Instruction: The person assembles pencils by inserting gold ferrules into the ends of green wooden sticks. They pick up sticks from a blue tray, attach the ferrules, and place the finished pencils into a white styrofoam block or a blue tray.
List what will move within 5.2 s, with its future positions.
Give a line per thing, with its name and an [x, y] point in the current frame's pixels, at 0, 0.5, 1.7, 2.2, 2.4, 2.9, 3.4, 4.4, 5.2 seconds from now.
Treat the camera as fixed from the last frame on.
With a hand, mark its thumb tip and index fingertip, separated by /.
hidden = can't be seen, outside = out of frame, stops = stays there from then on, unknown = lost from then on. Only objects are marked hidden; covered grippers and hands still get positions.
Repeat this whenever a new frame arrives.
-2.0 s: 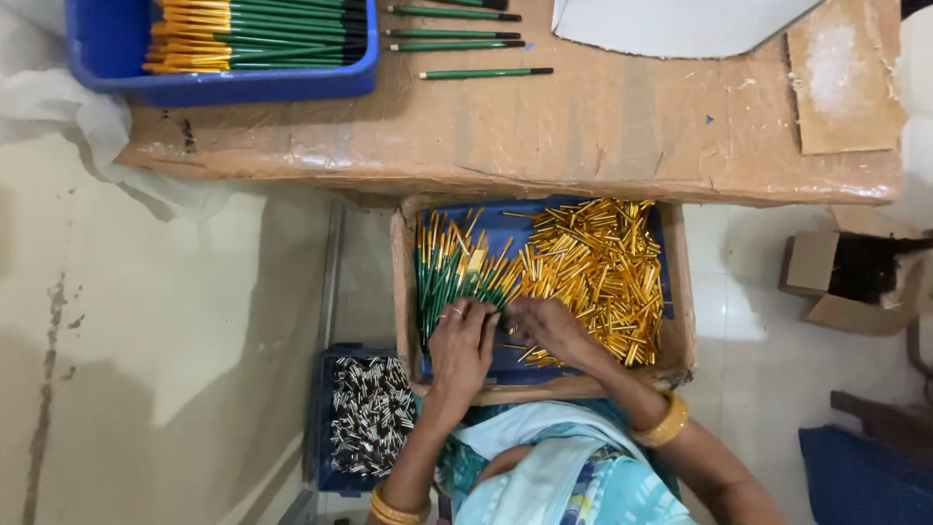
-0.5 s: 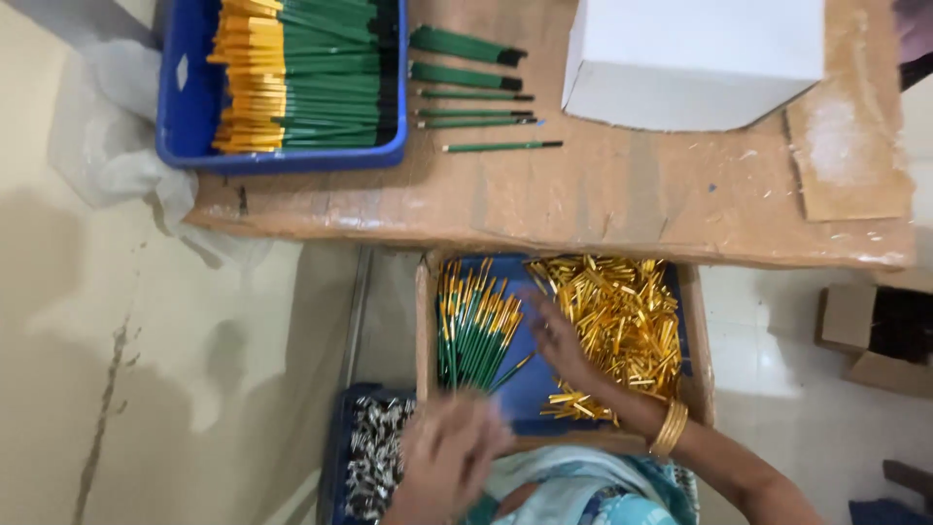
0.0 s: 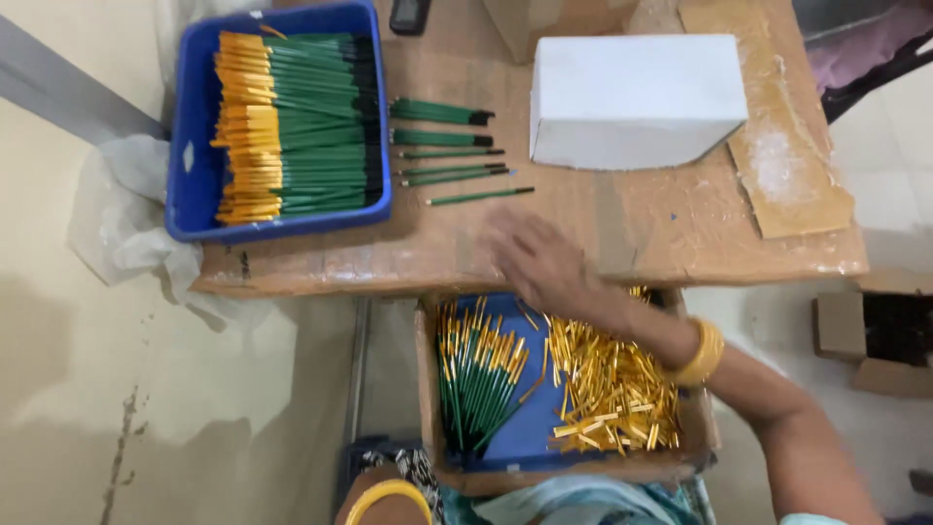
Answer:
open cardboard box of green sticks: [554, 22] outside outside outside outside outside outside [662, 39] [662, 39]
bundle of green sticks: hidden hidden outside outside outside outside outside [657, 243] [680, 257]
single green stick: hidden hidden hidden hidden hidden hidden outside [601, 266] [603, 275]
right hand: [497, 263]/[480, 239] outside [603, 10]/outside outside outside outside outside [614, 265]/[614, 251] [632, 266]/[633, 246]

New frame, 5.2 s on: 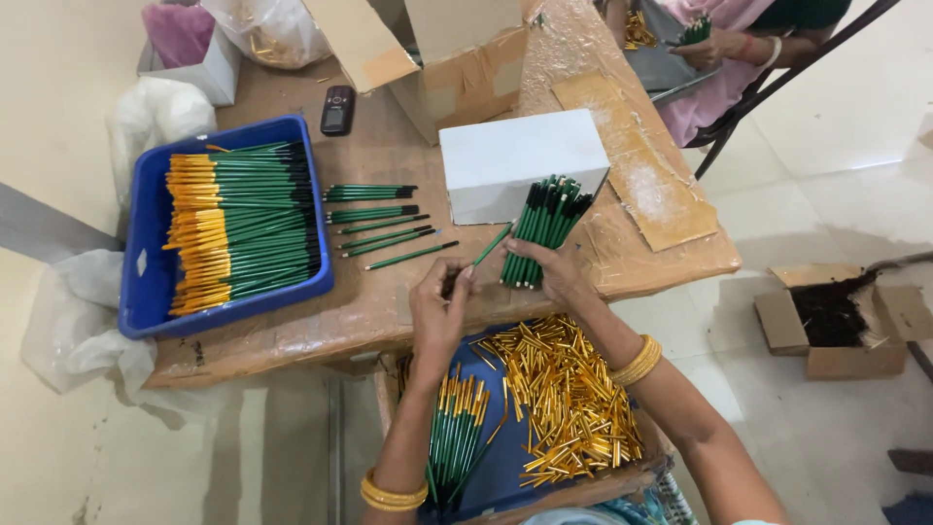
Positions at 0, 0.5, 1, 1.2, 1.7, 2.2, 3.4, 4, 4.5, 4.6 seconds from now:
bundle of green sticks: [544, 230] [546, 237] [515, 236] [509, 241] [493, 374] [488, 424] stops
left hand: [466, 271]/[466, 271] [499, 266]/[502, 260] [527, 271]/[486, 211] [520, 267]/[472, 213] [476, 414]/[490, 383] [504, 421]/[509, 415] [501, 427]/[496, 413] [507, 429]/[499, 412] [501, 422]/[497, 410] [501, 424]/[496, 411]
right hand: [512, 246]/[513, 232] [513, 253]/[512, 237] [501, 268]/[507, 228] [502, 281]/[506, 242] [518, 427]/[498, 414] [512, 432]/[509, 459] [524, 469]/[499, 440] [513, 412]/[518, 418] [537, 455]/[502, 434] [534, 465]/[499, 430]

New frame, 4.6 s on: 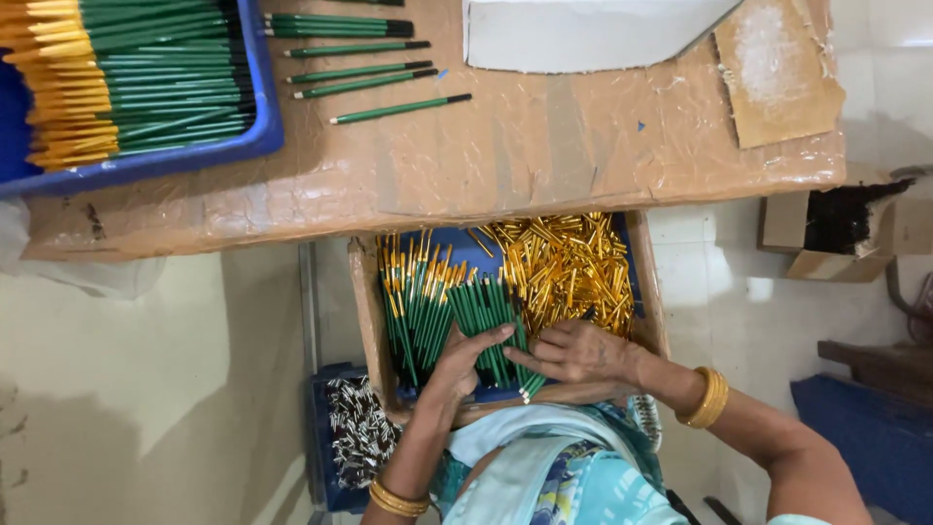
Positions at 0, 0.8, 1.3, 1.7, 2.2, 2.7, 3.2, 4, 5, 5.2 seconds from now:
bundle of green sticks: [490, 332] [489, 335] [484, 335] [502, 336] [494, 341] [508, 336] [499, 356] [502, 345] stops
left hand: [506, 332]/[500, 313] [513, 338]/[506, 319] [506, 340]/[503, 318] [517, 343]/[513, 324] [505, 339]/[507, 323] [519, 344]/[515, 327] [502, 336]/[497, 322] [511, 343]/[508, 322] [518, 367]/[514, 334] [508, 370]/[500, 315]
right hand: [541, 387]/[507, 350] [538, 308]/[533, 320] [537, 331]/[544, 316] [519, 323]/[524, 333] [539, 382]/[511, 352] [523, 321]/[525, 320] [547, 395]/[507, 364] [534, 334]/[532, 323] [509, 355]/[512, 339] [513, 352]/[512, 336]

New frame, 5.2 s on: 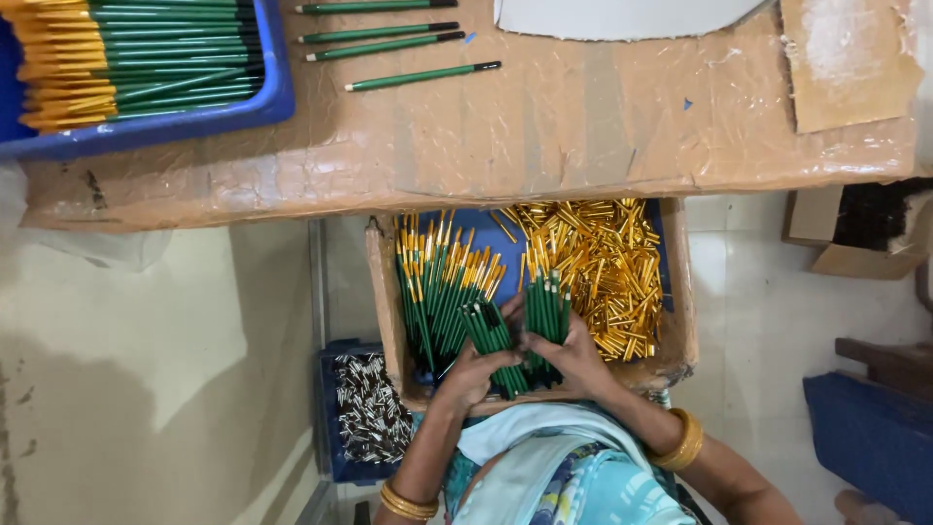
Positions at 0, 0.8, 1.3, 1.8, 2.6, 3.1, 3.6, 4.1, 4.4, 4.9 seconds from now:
bundle of green sticks: [522, 332] [525, 334] [515, 356] [523, 328] [518, 364] [531, 318] [521, 352] [521, 362] [537, 318] [522, 318]
left hand: [519, 356]/[514, 299] [518, 353]/[526, 331] [511, 349]/[528, 320] [523, 353]/[522, 301] [510, 358]/[529, 315] [517, 349]/[516, 303] [508, 361]/[532, 315] [505, 358]/[525, 308] [509, 332]/[524, 303] [512, 321]/[515, 306]
right hand: [526, 338]/[526, 322] [539, 352]/[531, 335] [543, 391]/[516, 355] [525, 337]/[524, 318] [546, 365]/[523, 350] [527, 325]/[522, 311] [530, 383]/[529, 338] [546, 362]/[517, 345] [541, 334]/[538, 311] [510, 340]/[520, 311]

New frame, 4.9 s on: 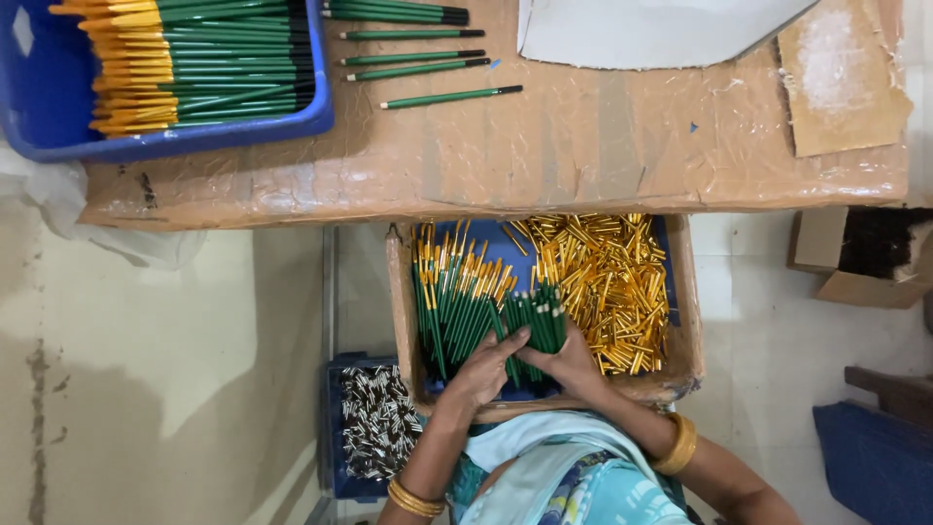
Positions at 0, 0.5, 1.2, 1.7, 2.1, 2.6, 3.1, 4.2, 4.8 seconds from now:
white box cover: [652, 31] [652, 31] [652, 31] [652, 31] [652, 31] [652, 31] outside outside outside
bundle of green sticks: [532, 332] [536, 374] [683, 194] [668, 121] [620, 114] [840, 165] [797, 106] outside outside
left hand: [523, 335]/[525, 322] [511, 342]/[532, 300] [725, 277]/[710, 133] [754, 182]/[767, 0] [685, 87]/[631, 10] [755, 113]/outside [638, 57]/outside outside outside
right hand: [521, 353]/[531, 325] [545, 392]/[526, 349] [641, 195]/[661, 146] [611, 164]/[611, 105] [612, 205]/[654, 87] [744, 232]/[781, 224] [747, 106]/[786, 93] outside outside

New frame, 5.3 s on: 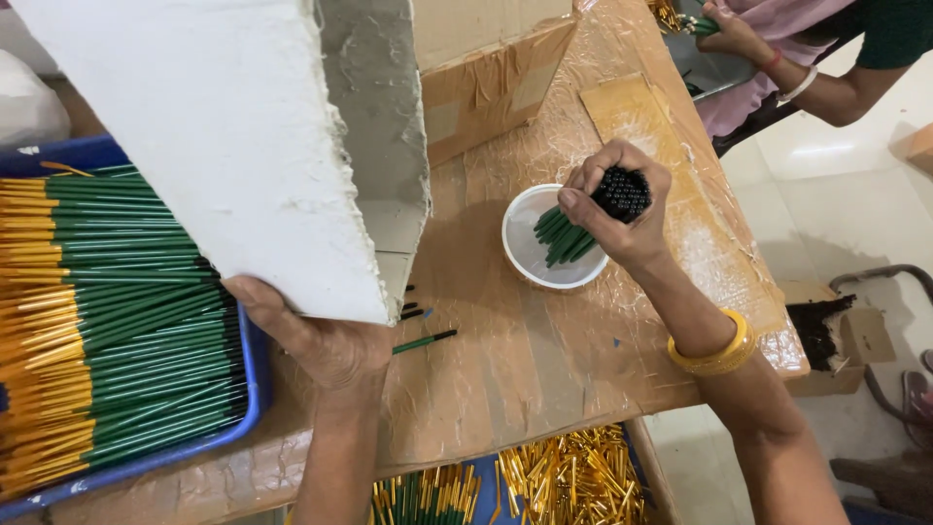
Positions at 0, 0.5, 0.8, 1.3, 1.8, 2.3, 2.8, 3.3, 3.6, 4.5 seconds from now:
white box cover: [262, 153] [445, 135] [535, 155] [516, 211] stops
bundle of green sticks: [589, 217] [614, 207] [768, 161] [738, 180] [705, 110] [823, 276] outside outside outside outside
left hand: [244, 303]/[246, 230] [326, 284]/[329, 204] [476, 260]/[429, 182] [602, 337]/[580, 245] [711, 387]/[724, 312] [700, 388]/[714, 333] outside outside outside outside
right hand: [563, 190]/[591, 187] [605, 173]/[629, 170] [771, 115]/[792, 114] [728, 135]/[753, 139] [703, 52]/[730, 54] [813, 231]/[846, 238] outside outside [478, 507]/[471, 494] [480, 495]/[472, 497]

